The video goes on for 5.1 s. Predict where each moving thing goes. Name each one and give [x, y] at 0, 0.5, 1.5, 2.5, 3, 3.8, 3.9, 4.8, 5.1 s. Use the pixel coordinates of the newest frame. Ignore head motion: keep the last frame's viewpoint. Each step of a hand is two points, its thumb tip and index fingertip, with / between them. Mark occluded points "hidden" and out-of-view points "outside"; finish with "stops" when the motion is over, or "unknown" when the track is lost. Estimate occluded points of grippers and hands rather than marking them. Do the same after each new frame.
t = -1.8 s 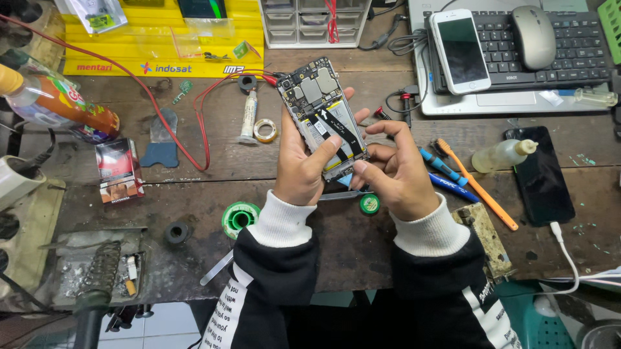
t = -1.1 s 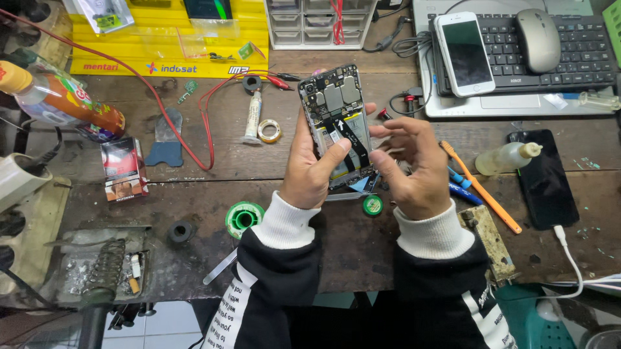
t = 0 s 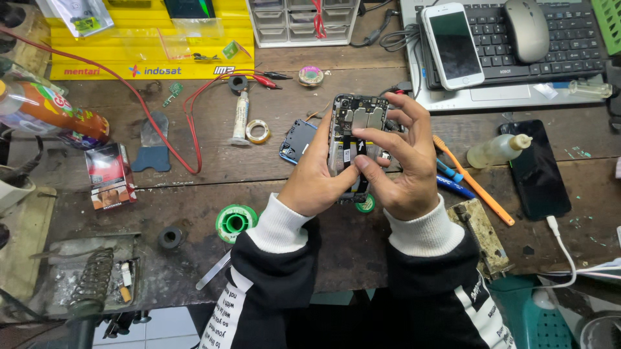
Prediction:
opened smartphone with exposed board and battery: [358, 147] [358, 147] [357, 138] [358, 144] [361, 147] [363, 146] [364, 146] [335, 129] [325, 123]
black flex ribbon cable with white arrow: [361, 148] [360, 146] [359, 143] [362, 144] [365, 148] [363, 147] [364, 148] [347, 143] [343, 136]
left hand: [358, 164]/[348, 98] [362, 166]/[352, 101] [361, 167]/[348, 97] [361, 167]/[352, 100] [369, 171]/[362, 104] [370, 169]/[364, 109] [368, 167]/[363, 107] [353, 143]/[337, 96] [347, 138]/[315, 90]
right hand: [354, 152]/[356, 128] [355, 149]/[366, 127] [359, 143]/[366, 139] [353, 145]/[367, 117] [358, 151]/[373, 134] [358, 148]/[373, 133] [356, 149]/[371, 135] [352, 156]/[364, 139] [346, 149]/[352, 138]

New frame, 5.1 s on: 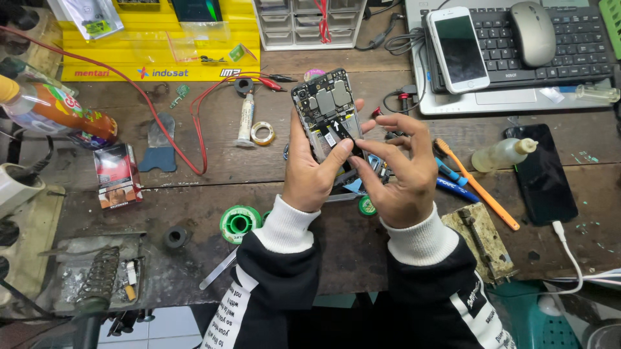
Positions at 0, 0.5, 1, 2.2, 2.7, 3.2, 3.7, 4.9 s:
opened smartphone with exposed board and battery: [330, 126] [333, 126] [314, 117] [307, 112] [316, 114] [307, 110] [297, 116] [304, 122]
black flex ribbon cable with white arrow: [347, 139] [352, 139] [335, 128] [329, 125] [336, 128] [329, 125] [320, 125] [437, 116]
left hand: [351, 141]/[320, 93] [345, 152]/[319, 89] [339, 141]/[275, 80] [328, 135]/[270, 84] [332, 138]/[286, 84] [330, 135]/[272, 79] [323, 128]/[264, 80] [310, 128]/[287, 96]
right hand: [350, 151]/[357, 141] [370, 147]/[377, 129] [375, 143]/[384, 126] [386, 160]/[394, 124] [401, 153]/[389, 129] [418, 134]/[395, 127] [402, 141]/[388, 130] [432, 152]/[443, 156]

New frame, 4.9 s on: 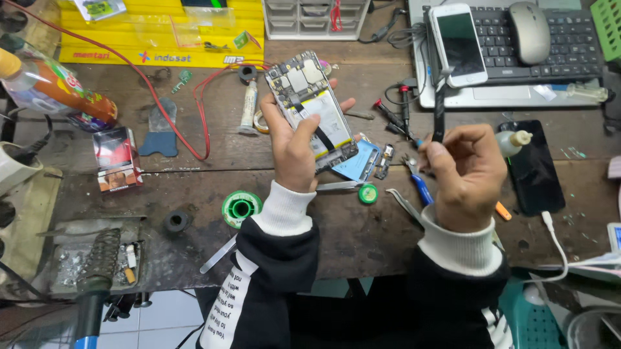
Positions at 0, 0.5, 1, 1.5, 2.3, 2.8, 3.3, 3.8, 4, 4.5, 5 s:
opened smartphone with exposed board and battery: [310, 111] [292, 105] [329, 126] [368, 158] [326, 247] [341, 238] [341, 234] [337, 234] [336, 234] [345, 229] [327, 240]
black flex ribbon cable with white arrow: [440, 109] hidden hidden hidden [348, 145] stops
left hand: [317, 117]/[295, 85] [305, 113]/[261, 81] [341, 137]/[309, 81] [378, 179]/[352, 90] [319, 267]/[281, 215] [329, 268]/[297, 212] [324, 264]/[302, 213] [325, 268]/[304, 211] [323, 266]/[303, 211] [320, 259]/[294, 200] [318, 245]/[295, 198]
right hand: [435, 143]/[446, 147] [414, 208]/[418, 209] [401, 168]/[386, 156] [393, 206]/[381, 197] [379, 248]/[367, 236] [380, 259]/[383, 209] [378, 253]/[377, 207] [341, 226]/[333, 216] [341, 254]/[346, 212] [340, 254]/[364, 211] [338, 276]/[356, 237]

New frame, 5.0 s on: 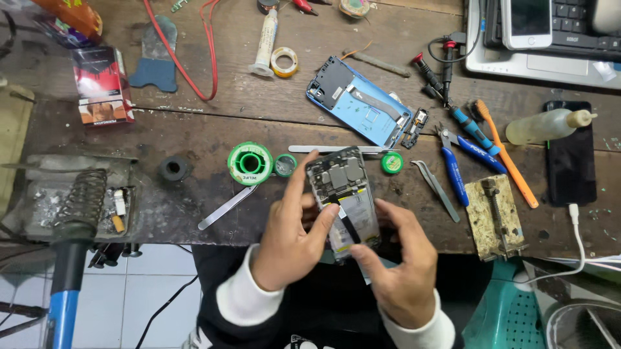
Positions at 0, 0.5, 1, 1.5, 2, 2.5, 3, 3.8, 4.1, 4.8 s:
opened smartphone with exposed board and battery: [344, 204] [351, 212] [347, 201] [345, 200] [353, 198] [350, 199] [350, 196] stops
curved silver tweezers: [227, 207] [227, 207] [227, 207] [227, 207] [227, 207] [227, 207] [227, 207] [243, 200] [268, 224] [419, 208]
left hand: [336, 208]/[315, 152] [350, 197]/[363, 180] [344, 227]/[343, 175] [348, 223]/[340, 175] [351, 219]/[347, 168] [349, 224]/[345, 171] [324, 208]/[312, 195] [255, 194]/[211, 165] [281, 233]/[252, 194] [360, 219]/[364, 201]
right hand: [354, 243]/[378, 203] [399, 195]/[389, 181] [393, 197]/[392, 184] [382, 210]/[396, 187] [392, 208]/[404, 194] [422, 200]/[417, 199] [424, 195]/[448, 190] [429, 191]/[441, 190] [427, 203]/[435, 198] [420, 208]/[420, 193]

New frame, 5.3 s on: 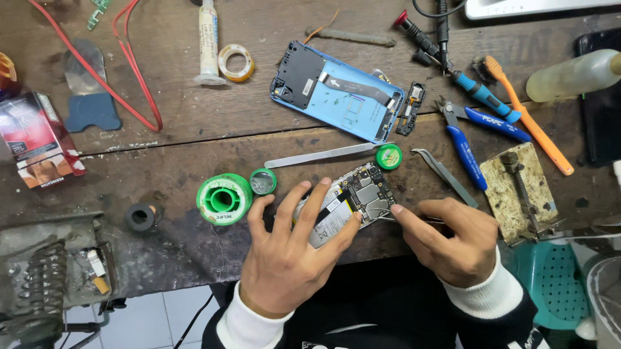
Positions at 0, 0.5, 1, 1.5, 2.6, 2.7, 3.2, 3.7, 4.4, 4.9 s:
curved silver tweezers: [412, 219] [409, 217] [411, 218] [423, 204] [409, 212] [409, 211] stops
left hand: [347, 232]/[358, 214] [340, 231]/[359, 215] [336, 233]/[358, 216] stops
right hand: [405, 219]/[395, 210] [401, 215]/[381, 205] [403, 213]/[377, 202] [422, 209]/[423, 194] [404, 220]/[406, 209] [406, 218]/[405, 213] [414, 215]/[390, 215] [413, 206]/[380, 214] [403, 205]/[379, 214] [413, 204]/[378, 214]

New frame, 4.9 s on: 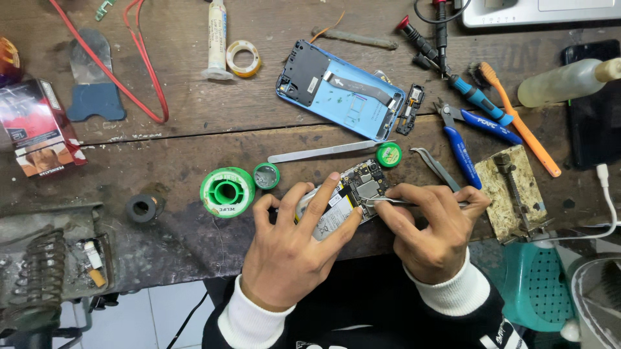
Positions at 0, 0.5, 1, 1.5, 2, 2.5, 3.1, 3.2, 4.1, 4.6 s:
opened smartphone with exposed board and battery: [342, 202] [342, 202] [341, 202] [343, 205] [350, 210] [458, 259] stops
curved silver tweezers: [408, 202] [408, 202] [407, 200] [422, 204] [446, 209] [460, 214] [534, 257] [526, 254] [462, 248] [462, 248]
blue-handled soldering iron: [34, 331] [34, 331] [34, 331] [34, 331] [34, 331] [34, 331] [183, 227] [145, 260] [515, 281] [475, 275]
left hand: [334, 228]/[359, 211] [334, 227]/[358, 210] [335, 228]/[358, 211] [335, 228]/[359, 212] [343, 228]/[361, 215] [345, 270]/[350, 250] [183, 281]/[183, 251] [129, 340]/[129, 311] outside/[299, 344] [258, 301]/[253, 286]
right hand: [412, 200]/[378, 209] [407, 200]/[376, 207] [412, 200]/[377, 206] [419, 202]/[388, 205] [435, 198]/[423, 194] [440, 199]/[444, 195] [541, 259]/[549, 246] [536, 261]/[537, 247] [504, 305]/[507, 274] [463, 300]/[461, 270]

